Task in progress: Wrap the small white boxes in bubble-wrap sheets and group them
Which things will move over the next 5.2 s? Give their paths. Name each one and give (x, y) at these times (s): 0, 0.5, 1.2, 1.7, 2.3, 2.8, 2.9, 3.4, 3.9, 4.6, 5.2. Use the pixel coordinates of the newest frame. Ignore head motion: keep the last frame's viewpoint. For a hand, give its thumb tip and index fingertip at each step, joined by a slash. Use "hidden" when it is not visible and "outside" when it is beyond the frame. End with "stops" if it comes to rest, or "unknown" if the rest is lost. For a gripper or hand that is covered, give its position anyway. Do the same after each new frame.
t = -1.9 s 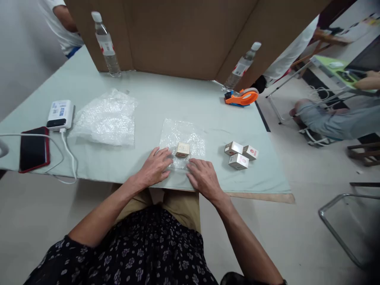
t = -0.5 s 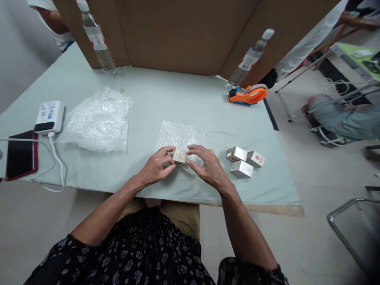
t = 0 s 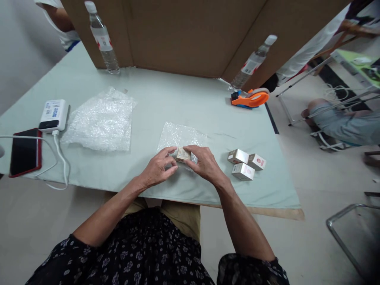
small white box: (182, 155) (185, 154) (184, 159) (184, 158) (181, 157) (180, 157) (180, 157) (182, 160) (185, 159) (186, 160) (185, 163)
bubble-wrap sheet: (183, 145) (185, 142) (185, 146) (186, 146) (185, 146) (187, 146) (188, 146) (192, 147) (193, 151) (189, 148) (184, 146)
left hand: (175, 166)/(176, 169) (178, 156)/(178, 157) (178, 158)/(177, 160) (178, 158)/(177, 158) (164, 155)/(162, 147) (165, 156)/(161, 157) (167, 156)/(164, 158) (177, 159)/(180, 156) (179, 162)/(184, 162) stops
right hand: (185, 158)/(181, 149) (192, 159)/(190, 160) (191, 158)/(191, 160) (185, 165)/(180, 161) (182, 164)/(178, 159) (184, 162)/(178, 159) (185, 162)/(179, 162) (192, 167)/(185, 168) (208, 167)/(210, 160) (192, 160)/(200, 149) (187, 159)/(184, 158)

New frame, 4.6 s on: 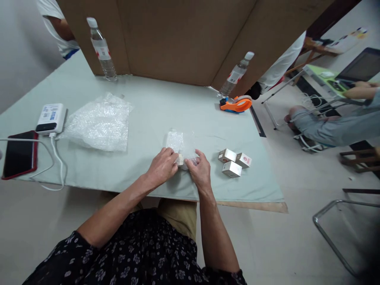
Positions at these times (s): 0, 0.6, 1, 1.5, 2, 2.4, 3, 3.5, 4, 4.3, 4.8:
bubble-wrap sheet: (182, 148) (177, 146) (177, 148) (176, 146) (179, 146) (180, 147) (182, 154) (179, 162) (175, 161) (175, 157) (175, 157)
left hand: (174, 163)/(177, 162) (174, 161)/(177, 162) (174, 163)/(180, 151) (177, 160)/(176, 153) (177, 161)/(182, 151) (177, 161)/(182, 156) (178, 160)/(181, 156) (172, 163)/(177, 156) (177, 162)/(178, 154) (179, 159)/(179, 148) (179, 157)/(178, 149)
right hand: (185, 159)/(193, 150) (181, 158)/(178, 157) (182, 165)/(176, 158) (182, 166)/(175, 159) (184, 152)/(179, 153) (187, 144)/(188, 142) (180, 146)/(179, 147) (178, 169)/(176, 159) (177, 156)/(178, 157) (181, 152)/(178, 153) (179, 143)/(178, 146)

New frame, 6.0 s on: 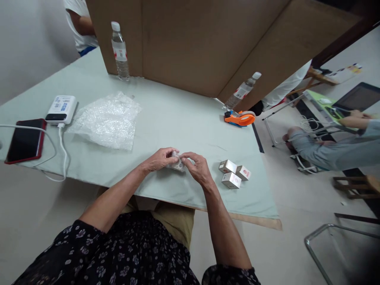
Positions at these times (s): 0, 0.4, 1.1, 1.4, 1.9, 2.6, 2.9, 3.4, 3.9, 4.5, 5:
small white box: (177, 163) (177, 163) (179, 161) (182, 145) (219, 131) stops
bubble-wrap sheet: (177, 162) (177, 162) (179, 161) (182, 145) (219, 131) stops
bubble-wrap sheet: (109, 125) (109, 125) (109, 125) (109, 125) (109, 125) (109, 125) (114, 124) (150, 148) (162, 157) (167, 172) (175, 170)
bubble-wrap sheet: hidden hidden hidden hidden hidden hidden hidden (122, 132) (122, 132) (141, 131) (129, 117)
left hand: (179, 160)/(180, 154) (179, 158)/(180, 152) (179, 156)/(179, 150) (181, 141)/(180, 136) (217, 128)/(216, 128) (176, 158)/(180, 152) (114, 145)/(121, 137) (164, 166)/(165, 167) (170, 188)/(172, 188) (174, 196)/(175, 194) (180, 202)/(178, 200)
right hand: (182, 158)/(177, 159) (181, 162)/(179, 157) (191, 162)/(191, 152) (200, 163)/(197, 157) (195, 165)/(191, 162) (193, 164)/(190, 162) (192, 164)/(190, 162) (192, 164)/(188, 162) (190, 153)/(185, 150) (162, 121)/(159, 116) (142, 106)/(139, 105)

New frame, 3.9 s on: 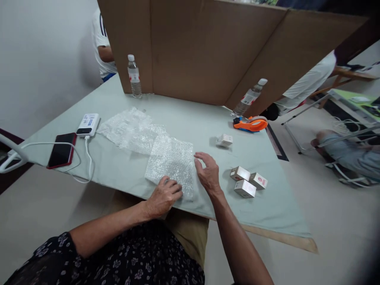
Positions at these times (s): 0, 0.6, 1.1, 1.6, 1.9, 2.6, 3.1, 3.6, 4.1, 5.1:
small white box: (245, 189) (245, 189) (245, 189) (245, 189) (245, 189) (245, 189) (245, 189) (245, 189) (244, 192) (181, 171)
bubble-wrap sheet: (171, 164) (176, 179) (183, 177) (177, 172) stops
bubble-wrap sheet: (147, 139) (152, 140) (140, 128) (144, 130) (143, 124) (126, 136) (130, 138) stops
left hand: (179, 194)/(181, 194) (183, 203)/(184, 201) (189, 210)/(188, 207) (141, 138)/(135, 124) (136, 123)/(128, 110) (112, 144)/(109, 143) (119, 164)/(112, 150) (174, 188)/(177, 175) (169, 186)/(173, 169) (166, 187)/(171, 168)
right hand: (197, 159)/(193, 157) (170, 131)/(168, 126) (153, 119)/(150, 118) (156, 118)/(155, 118) (152, 115)/(153, 116) (157, 109)/(154, 104) (213, 159)/(211, 157) (233, 187)/(231, 181) (240, 192)/(247, 186) (180, 174)/(180, 163)

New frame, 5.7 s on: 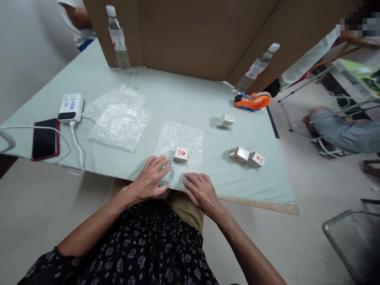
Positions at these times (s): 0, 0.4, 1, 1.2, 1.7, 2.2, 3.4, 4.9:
bubble-wrap sheet: (179, 154) (179, 154) (182, 141) (182, 139) (183, 143) (182, 143) (188, 143) (187, 147)
left hand: (165, 183)/(172, 169) (170, 179)/(175, 166) (182, 150)/(178, 152) (181, 151)/(178, 152) (179, 154)/(177, 156) (176, 153)/(175, 153) (174, 152)/(172, 150) (181, 159)/(181, 158)
right hand: (183, 188)/(181, 182) (187, 176)/(184, 176) (194, 150)/(192, 154) (191, 149)/(189, 151) (191, 154)/(189, 156) (183, 161)/(179, 157) (177, 162)/(178, 158) (192, 158)/(200, 148)

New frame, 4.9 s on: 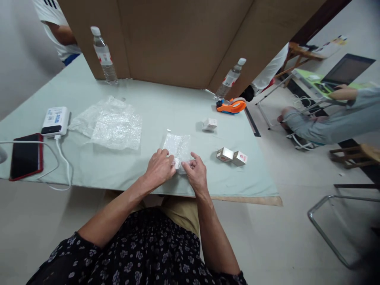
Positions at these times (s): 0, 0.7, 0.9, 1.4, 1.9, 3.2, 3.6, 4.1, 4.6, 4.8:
small white box: (176, 165) (174, 164) (172, 163) (174, 165) (176, 167) (173, 165) (170, 166) (171, 163) (169, 160) (168, 160)
bubble-wrap sheet: (177, 151) (173, 148) (172, 148) (174, 151) (174, 151) (173, 163) (171, 164) (172, 161) (169, 157) (169, 158)
left hand: (172, 164)/(172, 163) (171, 166)/(176, 157) (173, 161)/(173, 151) (173, 164)/(176, 151) (173, 164)/(181, 159) (171, 162)/(168, 159) (164, 171)/(170, 160) (168, 154)/(164, 158) (170, 158)/(167, 142) (169, 158)/(167, 141)
right hand: (183, 161)/(189, 152) (176, 167)/(171, 153) (175, 168)/(169, 149) (181, 148)/(185, 144) (174, 141)/(180, 144) (173, 165)/(171, 164) (173, 166)/(172, 165) (168, 164)/(171, 155) (173, 150)/(171, 150) (172, 147)/(172, 150)

